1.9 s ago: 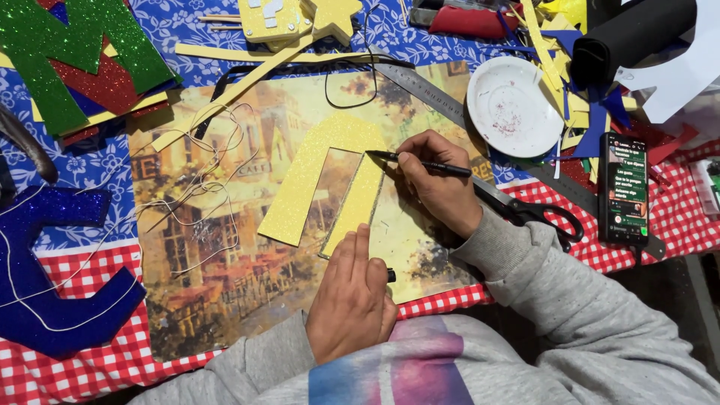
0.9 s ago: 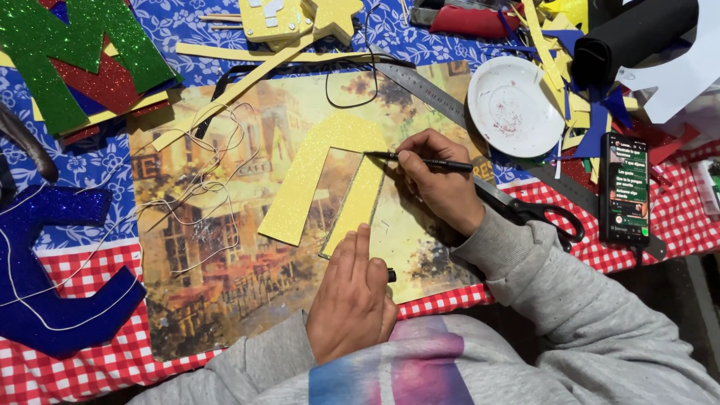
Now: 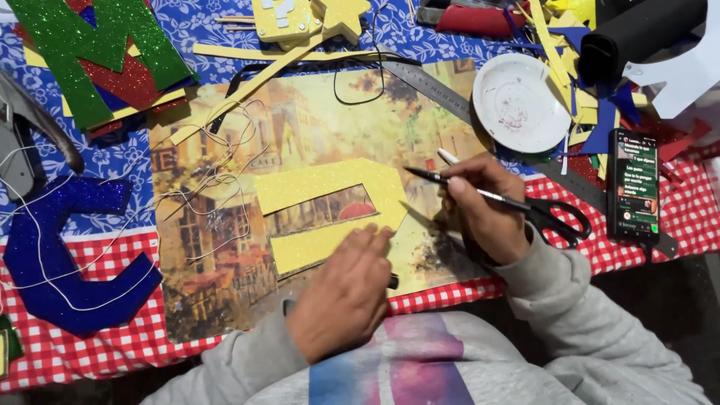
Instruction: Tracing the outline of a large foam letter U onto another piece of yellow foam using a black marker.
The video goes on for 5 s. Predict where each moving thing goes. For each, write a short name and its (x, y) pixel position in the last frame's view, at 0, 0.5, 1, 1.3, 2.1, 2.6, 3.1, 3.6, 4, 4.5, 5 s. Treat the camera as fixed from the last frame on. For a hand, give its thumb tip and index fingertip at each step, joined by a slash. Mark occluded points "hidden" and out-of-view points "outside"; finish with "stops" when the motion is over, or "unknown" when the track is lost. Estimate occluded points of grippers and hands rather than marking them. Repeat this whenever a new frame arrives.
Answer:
yellow glitter foam letter U: (385, 195) (367, 187) stops
black marker: (468, 189) (440, 242) (429, 247) (430, 246) (427, 250) (432, 245) (436, 240) (436, 238) (436, 236) (430, 247) (422, 256)
black marker cap: (393, 281) (367, 255) stops
left hand: (385, 292)/(381, 266) (364, 272)/(362, 235) (359, 274)/(359, 234) (358, 275)/(359, 233) (359, 277)/(359, 233) (357, 278)/(359, 232) (356, 279)/(359, 236) (356, 279)/(359, 238) (357, 278)/(358, 235) stops
right hand: (456, 183)/(449, 177) (426, 246)/(421, 231) (416, 250)/(414, 234) (416, 245)/(415, 230) (417, 248)/(415, 232) (419, 244)/(418, 229) (423, 238)/(423, 224) (421, 236)/(421, 222) (423, 234)/(423, 220) (416, 246)/(415, 231) (411, 258)/(409, 243)

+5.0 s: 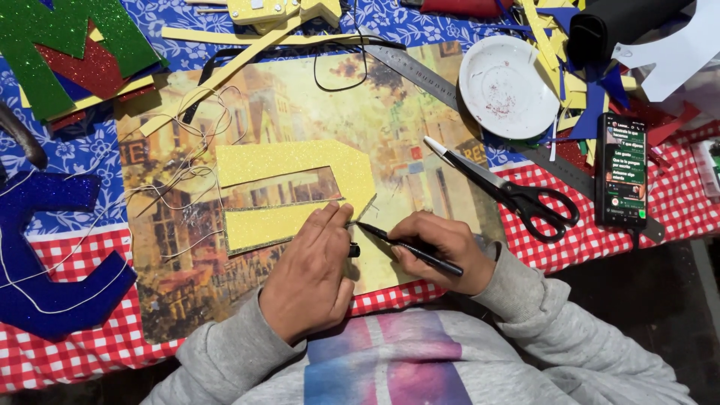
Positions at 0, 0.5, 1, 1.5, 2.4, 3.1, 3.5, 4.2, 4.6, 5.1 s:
yellow glitter foam letter U: (356, 180) (356, 180) (355, 180) (356, 181) (355, 209) stops
black marker: (411, 249) (420, 239) (412, 249) (442, 239) (414, 262) (415, 259) (408, 268) stops
black marker cap: (354, 251) (354, 250) (354, 251) (350, 249) (346, 271) stops
left hand: (344, 273)/(346, 225) (344, 275)/(346, 225) (344, 274)/(346, 226) (340, 274)/(344, 220) (338, 286)/(342, 251) (336, 284)/(343, 243) stops
right hand: (400, 251)/(397, 235) (406, 241)/(405, 228) (401, 253)/(398, 237) (428, 241)/(423, 227) (401, 261)/(400, 247) (399, 263)/(398, 247) (397, 266)/(395, 250) (398, 262)/(399, 248) (399, 263)/(399, 249) (396, 266)/(395, 253)

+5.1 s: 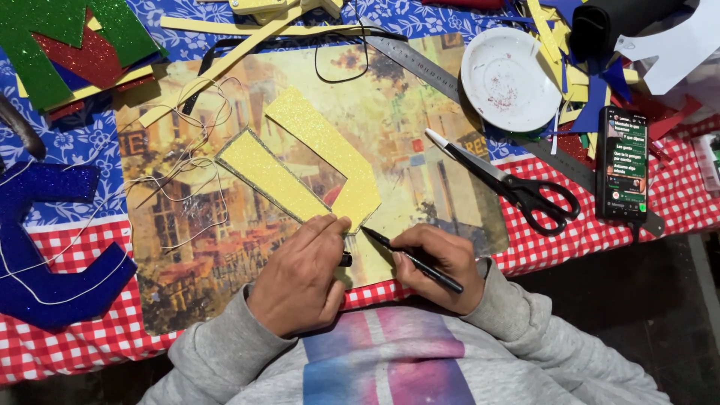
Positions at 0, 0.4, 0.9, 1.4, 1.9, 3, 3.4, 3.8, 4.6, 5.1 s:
black marker: (413, 259) (411, 263) (424, 245) (428, 241) (425, 245) (431, 237) (432, 239) (430, 242) (426, 247) (422, 253)
right hand: (398, 259)/(397, 245) (397, 265)/(395, 251) (406, 245)/(406, 231) (409, 241)/(409, 229) (412, 239)/(411, 228) (415, 233)/(416, 223) (416, 234)/(417, 225) (415, 237)/(415, 227) (410, 242)/(411, 232) (408, 248)/(407, 237)

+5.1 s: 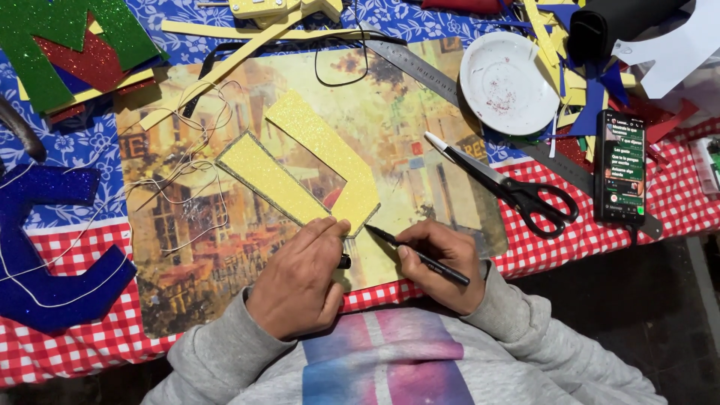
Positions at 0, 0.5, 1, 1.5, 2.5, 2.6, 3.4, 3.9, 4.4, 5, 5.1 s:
black marker: (419, 254) (424, 238) (392, 234) (395, 229) (407, 211) (405, 215) (401, 215) (401, 217) (399, 221) (402, 218) (404, 214)
left hand: (331, 279)/(344, 226) (333, 282)/(345, 233) (339, 285)/(343, 241) (339, 286)/(343, 246) (339, 287)/(345, 244) stops
right hand: (405, 249)/(404, 239) (411, 234)/(408, 224) (376, 232)/(375, 222) (380, 227)/(378, 218) (385, 214)/(382, 207) (387, 212)/(384, 205) (386, 213)/(384, 205) (386, 215)/(383, 208) (379, 223)/(376, 214) (384, 218)/(381, 210) (388, 212)/(385, 206)

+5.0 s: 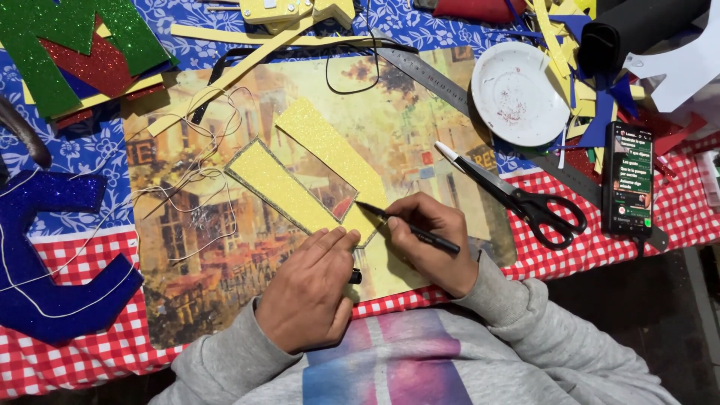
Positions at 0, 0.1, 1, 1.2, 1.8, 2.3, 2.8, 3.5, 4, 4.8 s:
yellow glitter foam letter U: (362, 218) (363, 216) (365, 217) (364, 217) (364, 216) (364, 215) (349, 226) (343, 214) stops
black marker: (408, 227) (410, 223) (419, 222) (412, 221) (413, 218) (412, 215) (442, 215) (414, 240) (416, 237) (419, 224)
black marker cap: (356, 277) (356, 276) (355, 277) (355, 276) (355, 276) (355, 275) (333, 267) (344, 262) stops
left hand: (342, 293)/(351, 249) (344, 294)/(351, 247) (342, 294)/(351, 248) (343, 293)/(352, 245) (343, 293)/(352, 249) (343, 293)/(353, 247) (323, 284)/(328, 254) (332, 282)/(342, 228) stops
right hand: (391, 226)/(387, 218) (394, 221)/(392, 215) (405, 214)/(404, 208) (398, 217)/(395, 211) (396, 214)/(395, 208) (398, 211)/(395, 205) (433, 205)/(431, 199) (399, 246)/(394, 238) (398, 242)/(394, 235) (405, 225)/(401, 218)

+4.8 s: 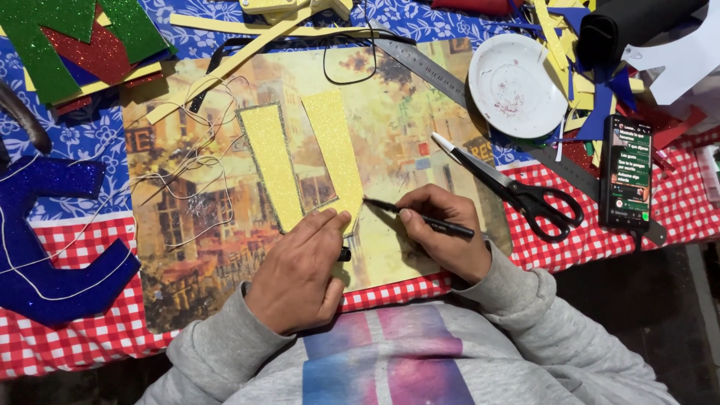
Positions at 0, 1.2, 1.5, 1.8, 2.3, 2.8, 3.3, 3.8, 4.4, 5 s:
black marker: (420, 217) (415, 231) (413, 238) (411, 240) (412, 240) (413, 240) (416, 233) (415, 236) (417, 228) (422, 217)
right hand: (406, 218)/(402, 211) (402, 227)/(399, 222) (400, 234)/(396, 229) (398, 240)/(394, 233) (401, 239)/(396, 233) (400, 241)/(395, 234) (402, 233)/(398, 228) (402, 237)/(398, 232) (404, 227)/(400, 224) (406, 216)/(403, 210)

